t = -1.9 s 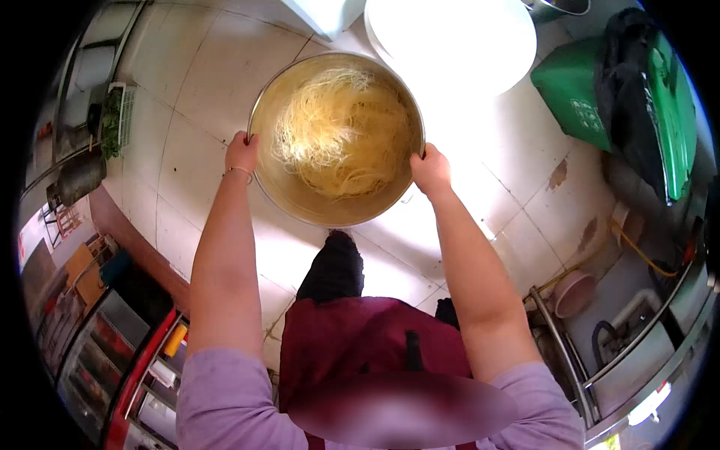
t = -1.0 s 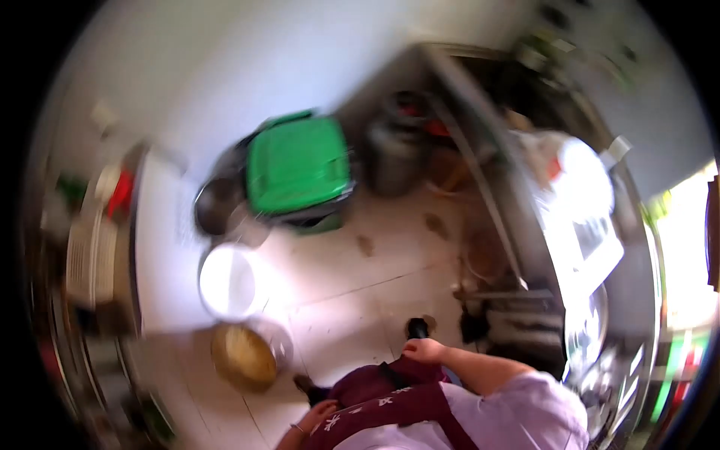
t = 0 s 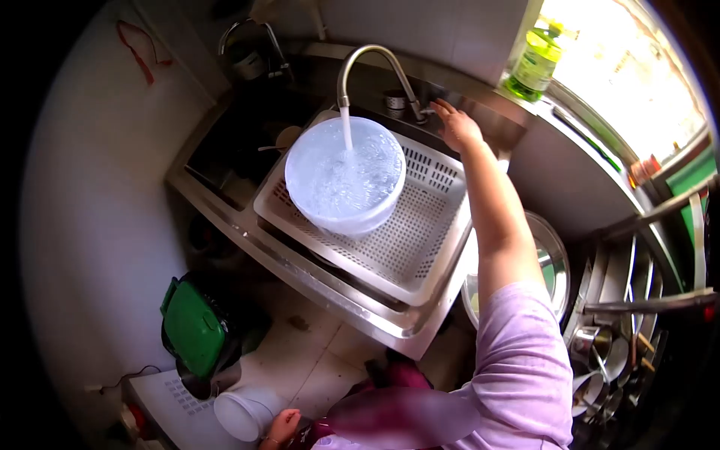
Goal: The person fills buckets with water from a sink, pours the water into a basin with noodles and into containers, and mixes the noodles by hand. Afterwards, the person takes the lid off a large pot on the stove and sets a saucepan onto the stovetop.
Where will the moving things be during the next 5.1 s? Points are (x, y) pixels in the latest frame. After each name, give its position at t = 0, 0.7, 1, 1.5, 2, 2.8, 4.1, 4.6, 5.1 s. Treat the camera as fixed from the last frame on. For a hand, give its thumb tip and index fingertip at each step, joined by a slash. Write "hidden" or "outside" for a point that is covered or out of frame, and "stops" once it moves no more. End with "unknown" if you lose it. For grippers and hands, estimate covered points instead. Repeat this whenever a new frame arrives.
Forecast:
translucent white plastic bucket: (345, 174) (345, 174) (345, 174) (345, 174) (345, 174) (348, 175) (353, 185) (364, 188) (378, 180)
left hand: (298, 414)/(298, 411) (245, 353)/(245, 347) (217, 245)/(223, 240) (283, 168)/(291, 149) (306, 156)/(315, 147) (298, 157)/(303, 158) (306, 166)/(309, 170) (315, 167)/(315, 171) (318, 156)/(318, 162)
right hand: (442, 131)/(434, 105) (430, 114)/(438, 117) (432, 238)/(432, 240) (369, 371)/(385, 362) (370, 398)/(386, 391) (388, 179)/(394, 199) (391, 175)/(397, 192) (405, 190)/(408, 199) (433, 182)/(431, 188)

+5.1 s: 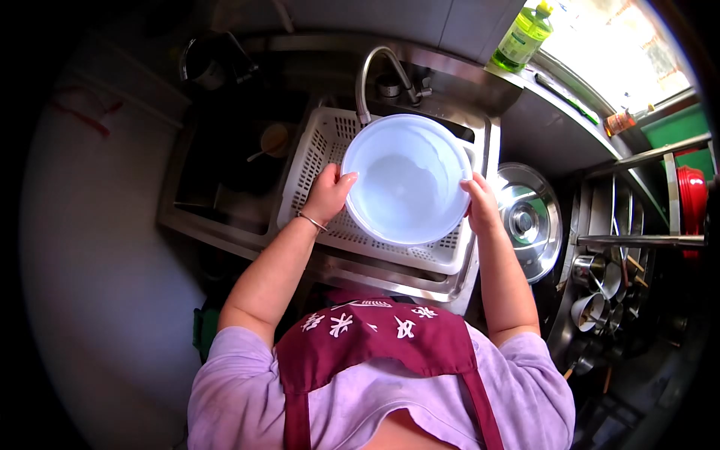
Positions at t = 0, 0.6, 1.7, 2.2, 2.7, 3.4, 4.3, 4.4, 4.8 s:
translucent white plastic bucket: (406, 180) (416, 192) (237, 421) outside outside outside outside outside outside
left hand: (354, 174)/(351, 177) (330, 196)/(336, 209) outside/(243, 443) outside outside outside outside outside outside
right hand: (463, 181)/(460, 184) (498, 175)/(484, 165) (229, 395)/(225, 381) (256, 449)/(257, 446) outside outside stops

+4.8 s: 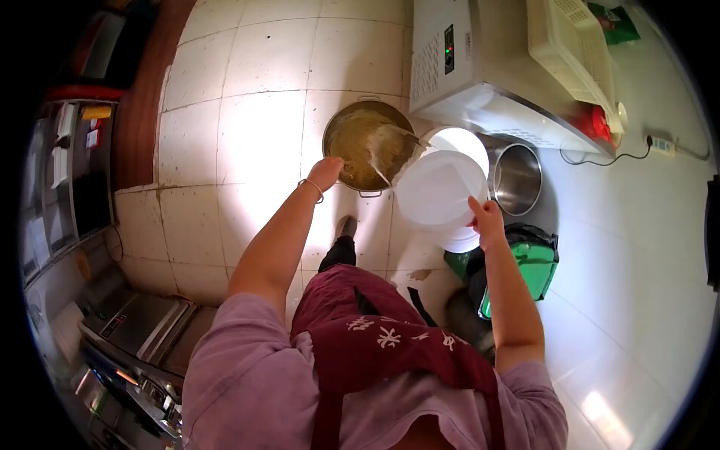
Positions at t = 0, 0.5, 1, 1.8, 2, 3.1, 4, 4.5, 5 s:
translucent white plastic bucket: (441, 193) (449, 181) (462, 175) (477, 173) (481, 196) outside outside stops
left hand: (342, 167)/(341, 171) (313, 177)/(319, 179) (313, 177)/(318, 180) (334, 182)/(340, 186) (372, 199)/(373, 203) (478, 396)/(476, 392) (477, 389)/(473, 385) stops
right hand: (470, 197)/(477, 209) (467, 176)/(480, 188) (459, 167)/(480, 175) (463, 190)/(488, 185) (529, 240)/(526, 244) outside outside outside outside

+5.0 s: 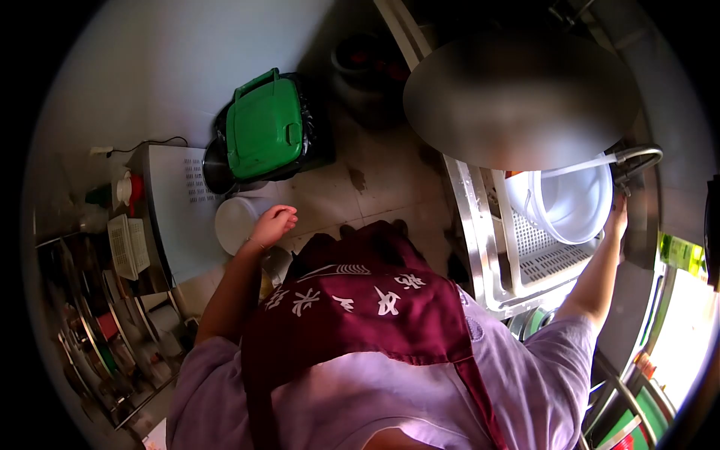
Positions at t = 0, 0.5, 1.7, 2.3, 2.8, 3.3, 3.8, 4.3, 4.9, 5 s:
bunch of yellow noodles: (259, 284) (259, 284) (259, 284) (259, 284) (259, 284) (259, 284) (257, 285) (269, 273) (257, 281) (254, 283)
left hand: (288, 211)/(294, 212) (289, 236)/(294, 226) (236, 287)/(248, 288) (256, 299)/(268, 298) (289, 328)/(302, 320) (280, 335)/(290, 334) (271, 308)/(275, 317) stops
right hand: (616, 202)/(623, 193) (649, 212)/(656, 201) (253, 203)/(262, 195) (267, 168)/(272, 161) (220, 231)/(222, 226) (223, 282)/(227, 279) (246, 283)/(248, 284) (269, 282)/(269, 282) (239, 287)/(241, 286) (235, 289)/(237, 289)

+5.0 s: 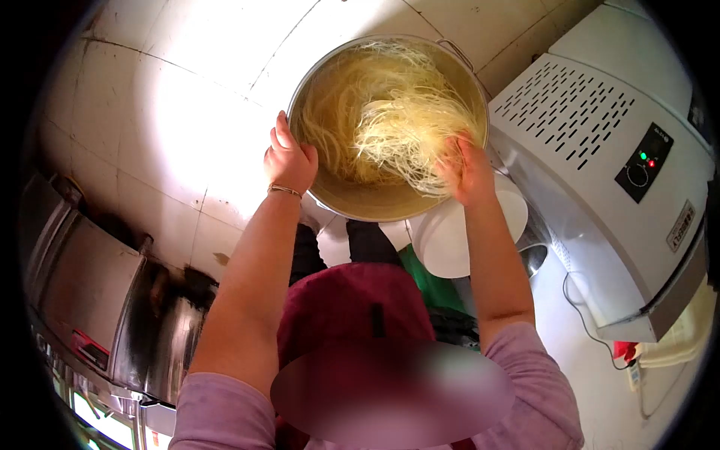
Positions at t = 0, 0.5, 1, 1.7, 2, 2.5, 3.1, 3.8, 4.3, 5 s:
bunch of yellow noodles: (399, 130) (375, 120) (368, 125) (366, 125) (364, 138) (376, 135) (365, 140) (377, 131) (377, 123) (369, 128)
right hand: (458, 141)/(449, 131) (408, 97)/(425, 68) (377, 115)/(378, 94) (379, 67)/(387, 51) (354, 110)/(357, 93) (374, 191)/(369, 163) (352, 80)/(377, 59) (401, 176)/(415, 172) (414, 175)/(418, 162) (408, 171)/(409, 162)

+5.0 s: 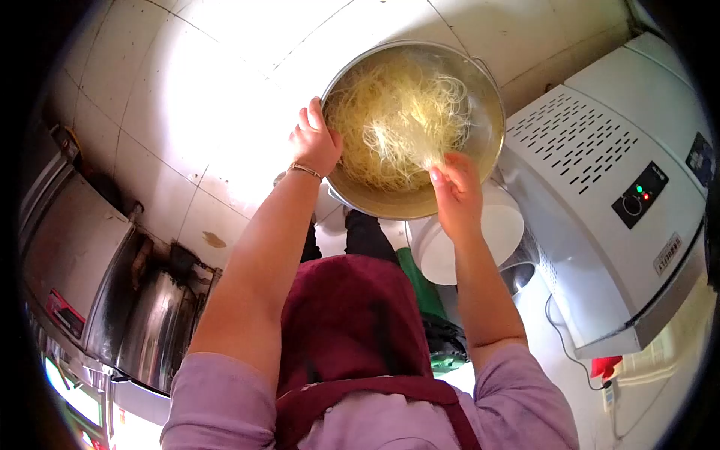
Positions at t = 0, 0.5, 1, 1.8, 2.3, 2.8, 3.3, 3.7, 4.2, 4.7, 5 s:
bunch of yellow noodles: (399, 126) (415, 135) (407, 133) (417, 138) (409, 129) (403, 125) (379, 132) (381, 135) (399, 129) (422, 133) (416, 126)
left hand: (328, 132)/(315, 98) (419, 209)/(418, 190) (413, 202)/(417, 193) (372, 155)/(377, 137) (383, 185)/(381, 158) (344, 107)/(326, 77) (339, 103)/(325, 75) (342, 105)/(328, 75) stops
right hand: (436, 171)/(436, 163) (481, 188)/(465, 187) (424, 212)/(421, 187) (509, 199)/(506, 191) (457, 194)/(452, 177) (443, 134)/(451, 124) (415, 72)/(424, 74) (382, 97)/(379, 94) (395, 156)/(397, 136) (468, 196)/(474, 164) (459, 189)/(476, 180)

